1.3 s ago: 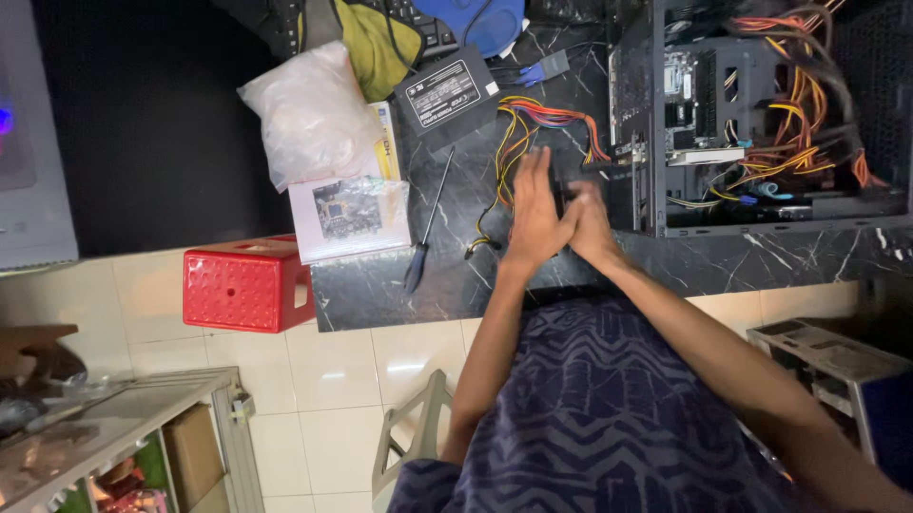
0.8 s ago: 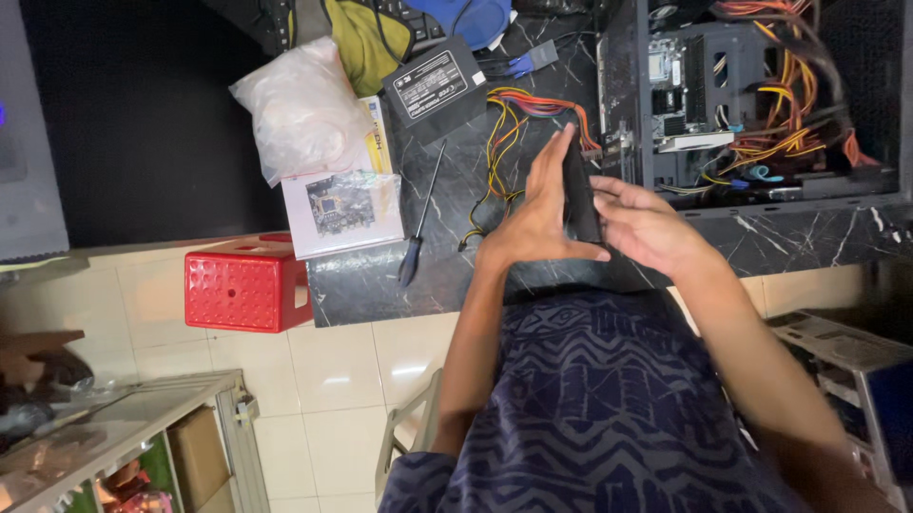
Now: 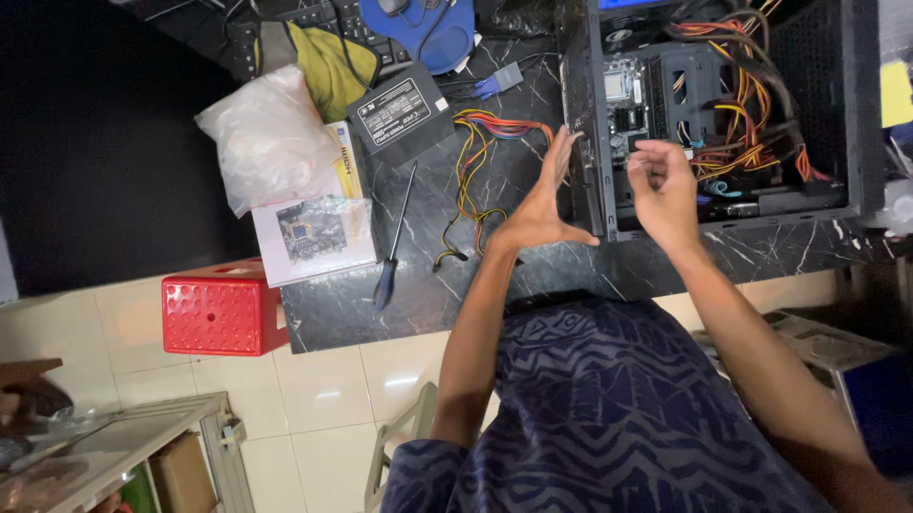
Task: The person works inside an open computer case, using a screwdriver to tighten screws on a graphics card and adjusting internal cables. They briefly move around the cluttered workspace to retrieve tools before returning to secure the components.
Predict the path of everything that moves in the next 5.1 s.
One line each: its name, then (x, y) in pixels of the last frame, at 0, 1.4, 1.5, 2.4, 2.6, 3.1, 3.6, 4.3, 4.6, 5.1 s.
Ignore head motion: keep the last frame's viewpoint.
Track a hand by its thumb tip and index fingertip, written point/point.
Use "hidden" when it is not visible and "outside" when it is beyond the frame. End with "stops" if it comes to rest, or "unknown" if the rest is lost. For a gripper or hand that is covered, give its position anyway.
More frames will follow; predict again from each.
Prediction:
left hand: (601, 249)/(565, 127) (585, 243)/(583, 128) (583, 245)/(583, 129) (589, 239)/(594, 149) (589, 237)/(593, 148) (587, 238)/(595, 161) (590, 234)/(593, 160) (594, 234)/(585, 138) stops
right hand: (633, 164)/(640, 144) (619, 156)/(627, 146) (619, 157)/(627, 147) (620, 158)/(615, 152) (614, 157)/(608, 153) (618, 155)/(616, 151) (620, 159)/(613, 154) stops

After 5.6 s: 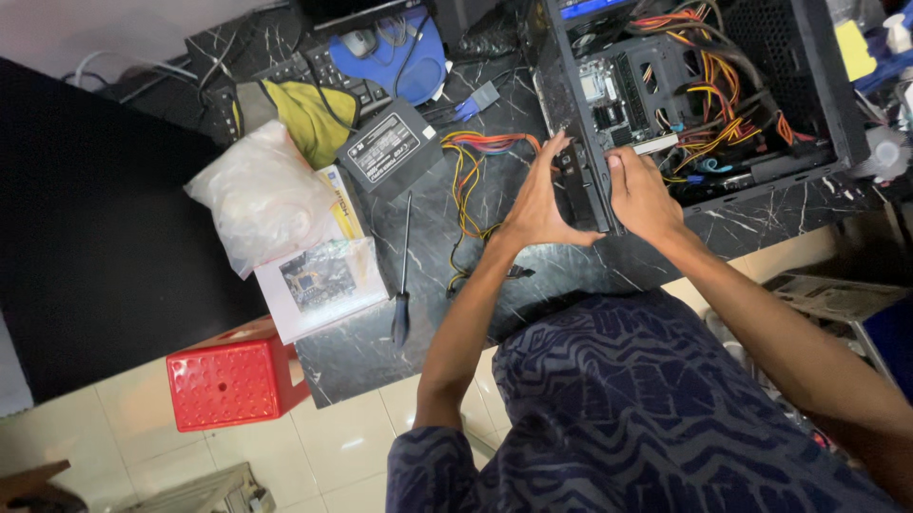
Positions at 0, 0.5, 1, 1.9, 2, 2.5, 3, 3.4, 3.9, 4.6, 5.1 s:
black metal slot cover: (575, 188) (577, 187) (577, 188) (578, 187) (577, 186) (575, 185) (575, 188) (575, 190) (576, 189) (534, 210) (560, 228)
left hand: (600, 239)/(564, 132) (599, 235)/(570, 130) (601, 236)/(571, 135) (596, 239)/(572, 129) (596, 237)/(568, 127) (599, 234)/(570, 128) (597, 236)/(573, 136) (600, 237)/(575, 139) (598, 239)/(575, 138) (551, 248)/(510, 162) (579, 263)/(539, 187)

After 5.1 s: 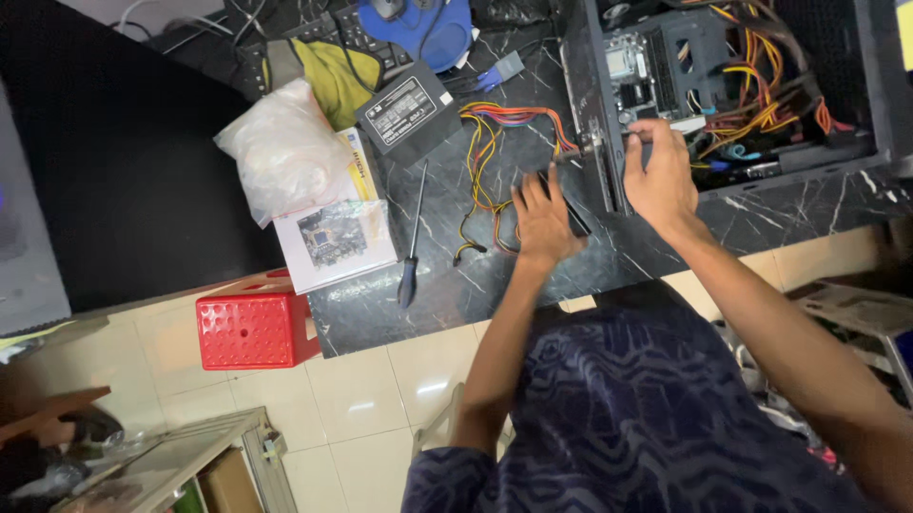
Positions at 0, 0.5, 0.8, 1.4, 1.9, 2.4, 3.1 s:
left hand: (585, 246)/(552, 166) (618, 204)/(616, 163) outside outside outside outside outside
right hand: (636, 140)/(635, 131) (698, 159)/(704, 146) outside outside outside outside outside

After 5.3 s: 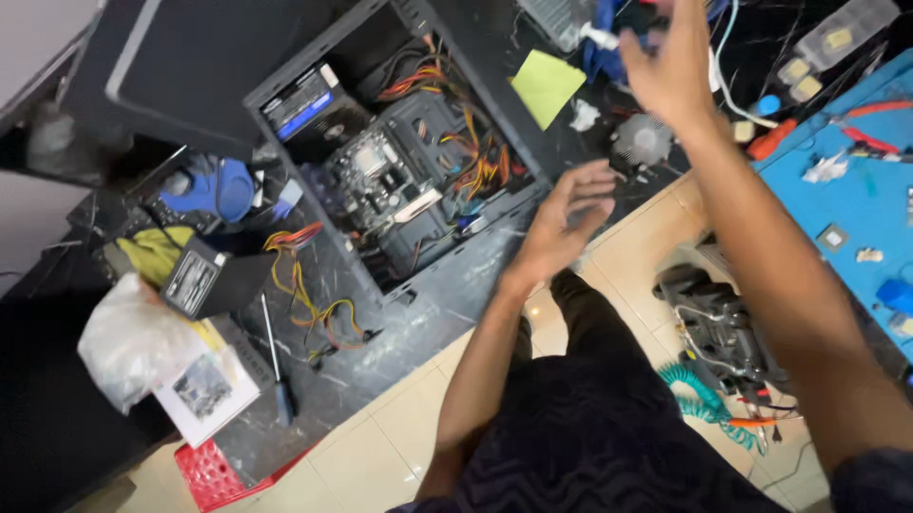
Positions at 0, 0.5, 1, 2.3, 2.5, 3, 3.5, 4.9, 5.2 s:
green and black screwdriver: hidden hidden hidden (890, 293) outside outside outside (760, 280) (662, 284)
small screw: hidden hidden hidden hidden hidden hidden hidden (637, 197) (545, 216)
left hand: (607, 203)/(603, 165) (633, 182)/(627, 154) (620, 175)/(620, 153) (784, 202)/(817, 184) (834, 255)/(849, 244) (850, 295)/(868, 292) (858, 300)/(868, 294) (630, 202)/(630, 193) (538, 217)/(544, 216)

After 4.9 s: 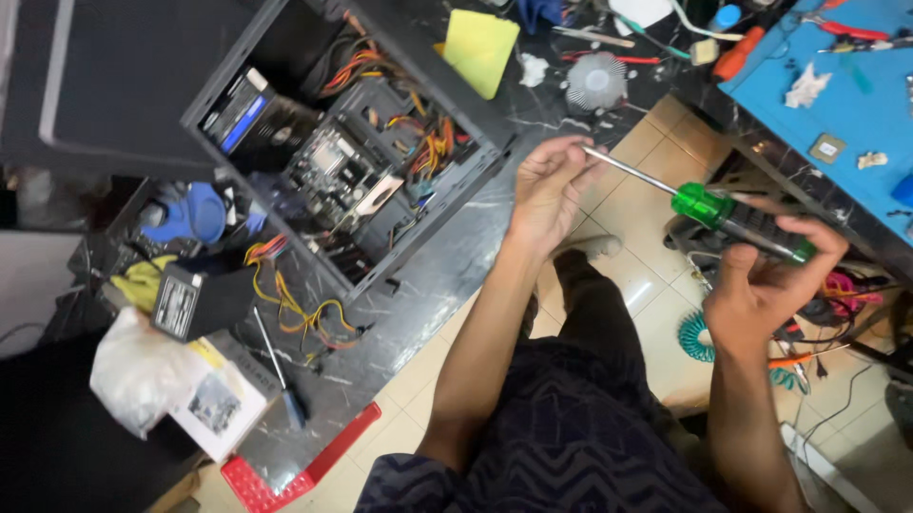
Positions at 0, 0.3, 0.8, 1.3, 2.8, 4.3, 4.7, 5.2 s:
green and black screwdriver: (713, 211) (602, 235) (458, 273) (306, 311) (206, 292) (217, 279) (216, 281) (210, 293)
small screw: (585, 148) (489, 187) (374, 271) hidden hidden hidden hidden hidden
left hand: (579, 155)/(577, 146) (482, 189)/(489, 187) (368, 280)/(372, 265) (267, 380)/(280, 319) (299, 256)/(311, 249) (331, 230)/(326, 222) (325, 237)/(321, 231) (315, 244)/(314, 237)
right hand: (736, 249)/(777, 230) (633, 268)/(666, 241) (483, 292)/(499, 264) (324, 320)/(322, 284) (207, 297)/(189, 273) (214, 280)/(181, 264) (230, 286)/(200, 276) (215, 298)/(196, 288)

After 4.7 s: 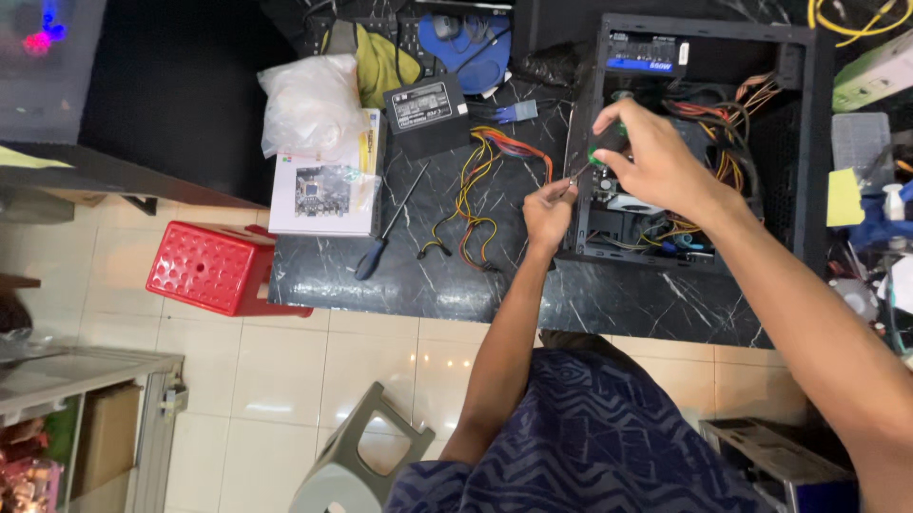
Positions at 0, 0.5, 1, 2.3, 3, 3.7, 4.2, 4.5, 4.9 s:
right hand: (602, 160)/(602, 132) (586, 156)/(584, 135) (591, 148)/(595, 127) (582, 148)/(615, 127) (584, 148)/(606, 125) (577, 162)/(582, 127) (579, 138)/(605, 118) stops

